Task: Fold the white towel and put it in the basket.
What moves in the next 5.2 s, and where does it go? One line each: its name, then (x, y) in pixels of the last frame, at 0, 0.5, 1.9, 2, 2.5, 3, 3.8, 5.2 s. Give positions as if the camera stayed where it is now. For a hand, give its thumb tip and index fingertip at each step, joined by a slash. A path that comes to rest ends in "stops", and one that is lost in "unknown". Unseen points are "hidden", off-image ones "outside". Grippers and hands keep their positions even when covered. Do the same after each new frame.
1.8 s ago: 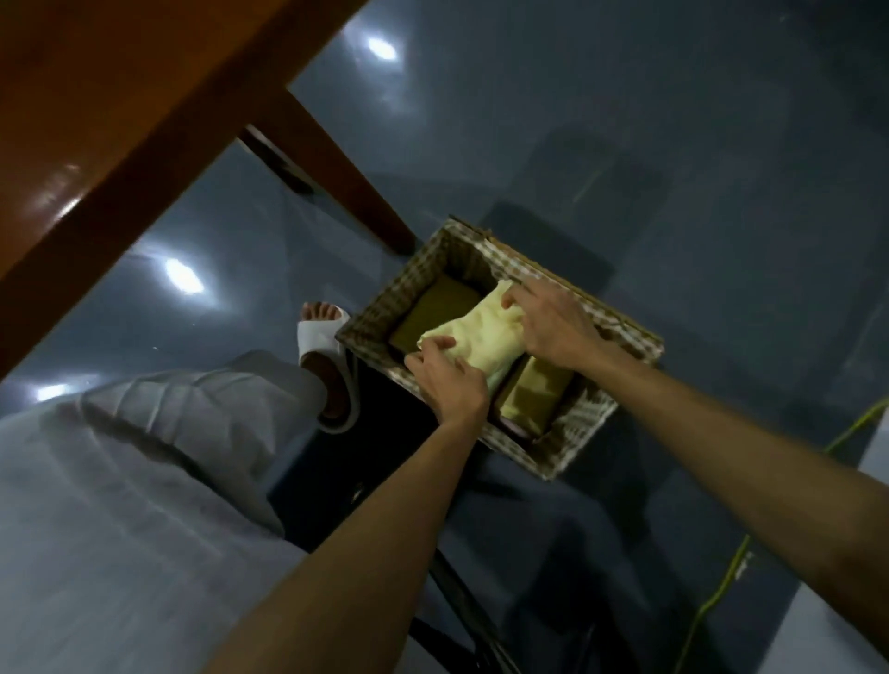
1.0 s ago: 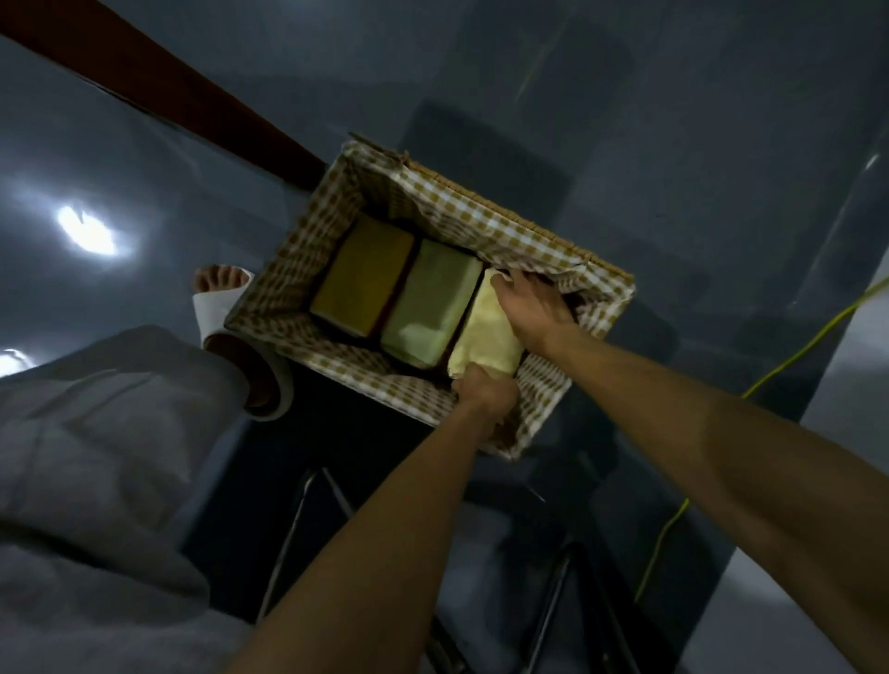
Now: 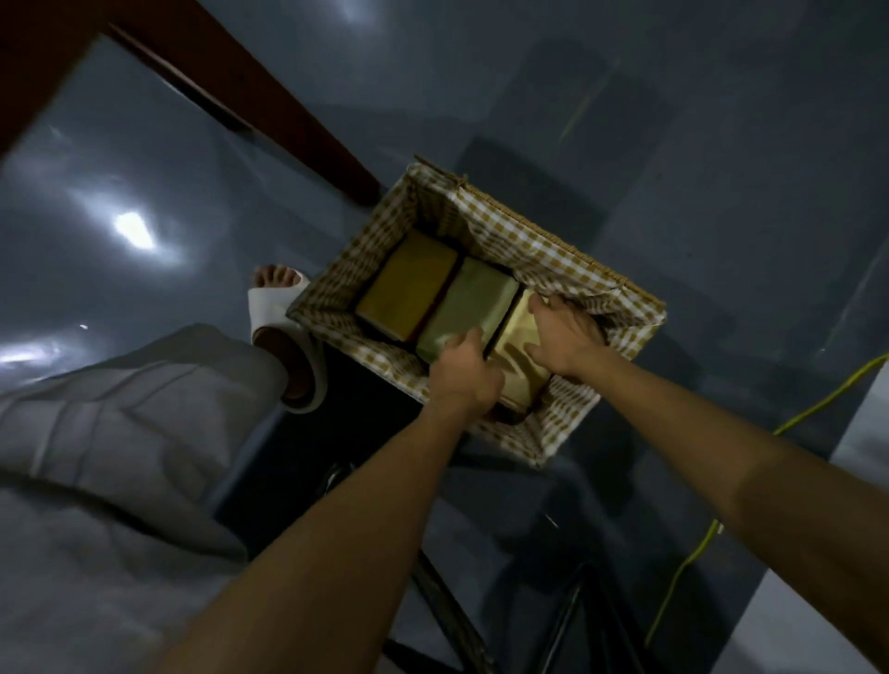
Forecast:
light yellow towel: (520, 353) (501, 381) hidden hidden hidden hidden hidden hidden
left hand: (493, 364)/(476, 335) (327, 298)/(312, 253) outside outside outside outside outside outside
right hand: (526, 347)/(536, 308) (378, 292)/(392, 247) outside outside outside outside outside outside

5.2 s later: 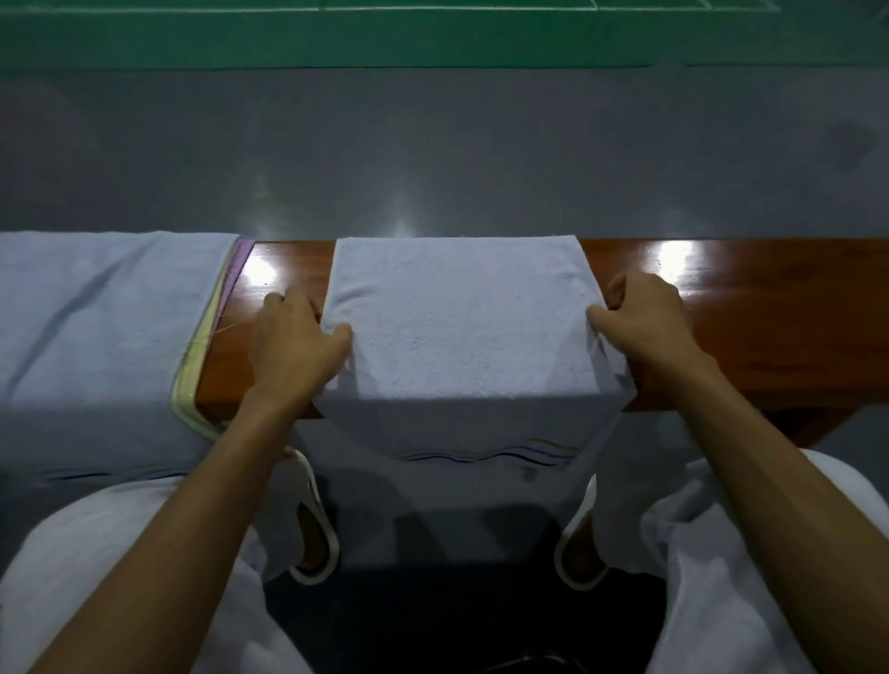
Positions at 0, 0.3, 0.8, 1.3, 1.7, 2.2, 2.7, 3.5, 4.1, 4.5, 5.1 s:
white towel with dark stripes: (465, 327) (470, 327) (469, 328) (468, 323) (469, 320) (469, 312) (475, 135) (468, 335) stops
left hand: (346, 316)/(319, 309) (348, 313)/(336, 324) (349, 322)/(346, 284) (337, 313)/(330, 294) (331, 305)/(323, 298) (326, 286)/(337, 292) (285, 164)/(287, 158) (312, 427)/(318, 430) (446, 309)/(450, 280) (402, 306)/(378, 264) (393, 316)/(365, 275)
right hand: (589, 307)/(608, 296) (595, 306)/(602, 314) (589, 326)/(580, 289) (596, 314)/(600, 284) (601, 301)/(603, 290) (611, 282)/(600, 285) (678, 142)/(684, 139) (633, 411)/(636, 414) (466, 328)/(458, 296) (525, 305)/(547, 264) (544, 306)/(567, 265)

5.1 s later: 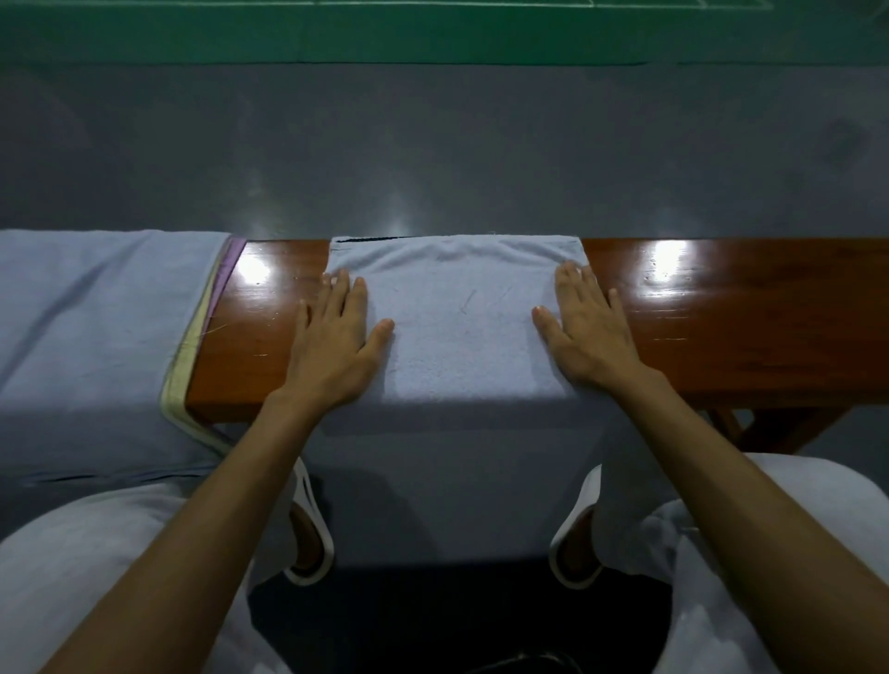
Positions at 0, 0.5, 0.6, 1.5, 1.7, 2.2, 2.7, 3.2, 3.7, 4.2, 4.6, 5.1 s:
white towel with dark stripes: (461, 331) (465, 332) (465, 331) (466, 330) (468, 329) (465, 325) (466, 316) (469, 290) (457, 286) (463, 302) (462, 315) (462, 315)
left hand: (387, 317)/(358, 275) (338, 313)/(312, 306) (342, 314)/(315, 308) (347, 308)/(325, 287) (345, 321)/(351, 288) (328, 311)/(326, 293) (315, 282)/(314, 279) (307, 240)/(307, 239) (316, 342)/(320, 325) (339, 322)/(321, 294) (389, 298)/(361, 271) (429, 300)/(403, 260)
right hand: (539, 306)/(562, 265) (591, 303)/(611, 292) (585, 305)/(604, 298) (584, 306)/(608, 268) (585, 314)/(584, 272) (595, 303)/(597, 284) (608, 284)/(611, 273) (627, 221)/(628, 215) (589, 311)/(602, 306) (589, 316)/(611, 293) (545, 287)/(584, 252) (469, 309)/(489, 261)

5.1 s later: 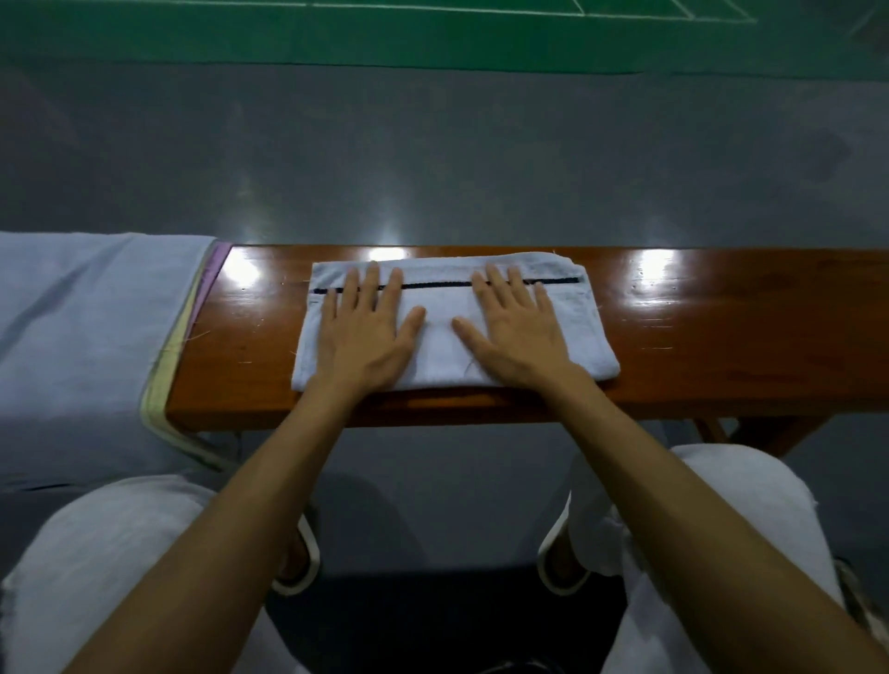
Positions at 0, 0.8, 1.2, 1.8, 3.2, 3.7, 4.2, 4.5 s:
white towel with dark stripes: (447, 321) (447, 321) (454, 323) (528, 321) (441, 321) (447, 320) stops
left hand: (418, 308)/(392, 266) (375, 308)/(341, 268) (415, 329)/(397, 283) (427, 295)/(431, 282) (384, 288)/(359, 273) (451, 319)/(401, 268) (413, 302)/(407, 273) (389, 340)/(404, 329)
right hand: (458, 317)/(479, 269) (532, 298)/(560, 262) (560, 304)/(589, 297) (630, 271)/(631, 281) (469, 286)/(489, 241) (448, 315)/(486, 265) (490, 281)/(508, 256) (504, 342)/(503, 316)

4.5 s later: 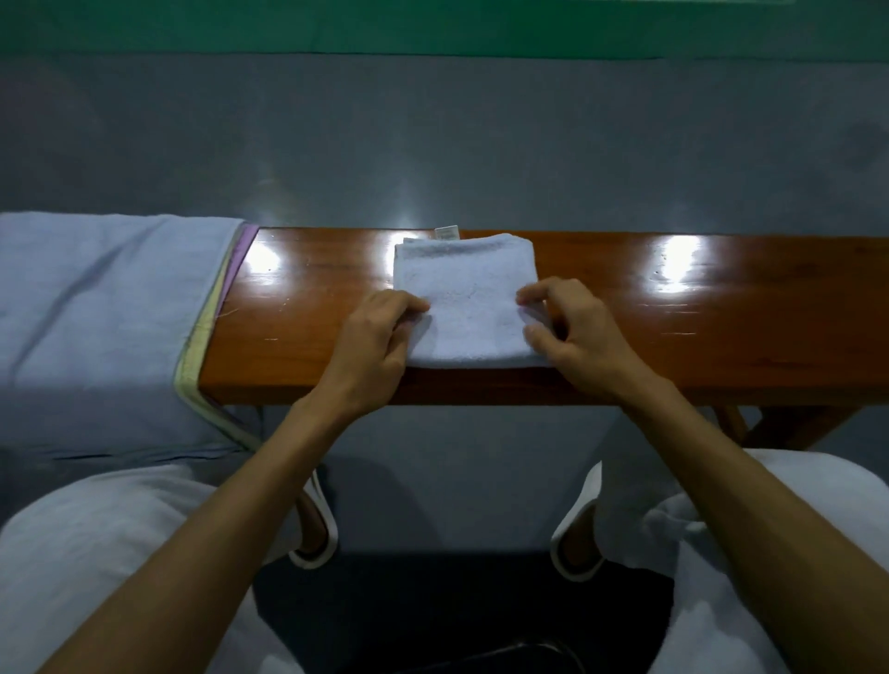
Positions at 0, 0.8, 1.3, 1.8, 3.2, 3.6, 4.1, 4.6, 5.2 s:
white towel with dark stripes: (468, 303) (469, 329) (467, 311) (462, 310) (464, 306) (464, 306) (467, 308) (473, 305) (508, 301)
left hand: (409, 321)/(423, 310) (429, 402)/(409, 329) (408, 330)/(404, 310) (396, 288)/(393, 314) (443, 309)/(433, 271) (418, 302)/(410, 267) (416, 312)/(410, 287) (433, 305)/(430, 279) (454, 293)/(459, 273)
right hand: (522, 324)/(521, 298) (518, 399)/(529, 302) (534, 320)/(528, 308) (518, 272)/(523, 309) (492, 308)/(498, 274) (516, 303)/(512, 271) (517, 306)/(517, 276) (514, 305)/(512, 275) (560, 297)/(556, 264)

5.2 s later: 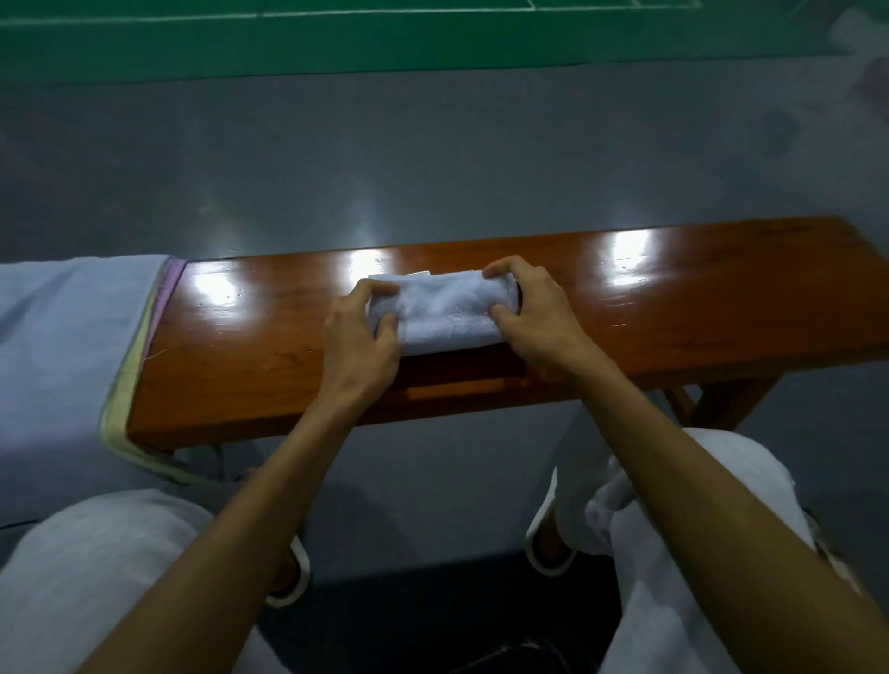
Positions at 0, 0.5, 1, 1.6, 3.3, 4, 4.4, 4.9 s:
white towel with dark stripes: (444, 311) (581, 300) (723, 328) outside (703, 563) (718, 560) (741, 577) (741, 577)
left hand: (389, 309)/(393, 289) (526, 294)/(533, 270) (665, 312)/(680, 289) (820, 442)/(844, 419) (732, 669)/(707, 579) (735, 608)/(716, 570) (755, 545)/(729, 511) (668, 363)/(652, 318)
right hand: (493, 303)/(485, 271) (635, 301)/(629, 263) (786, 342)/(781, 300) outside (736, 575)/(737, 582) (747, 579)/(747, 559) (761, 530)/(762, 523) (715, 369)/(719, 351)

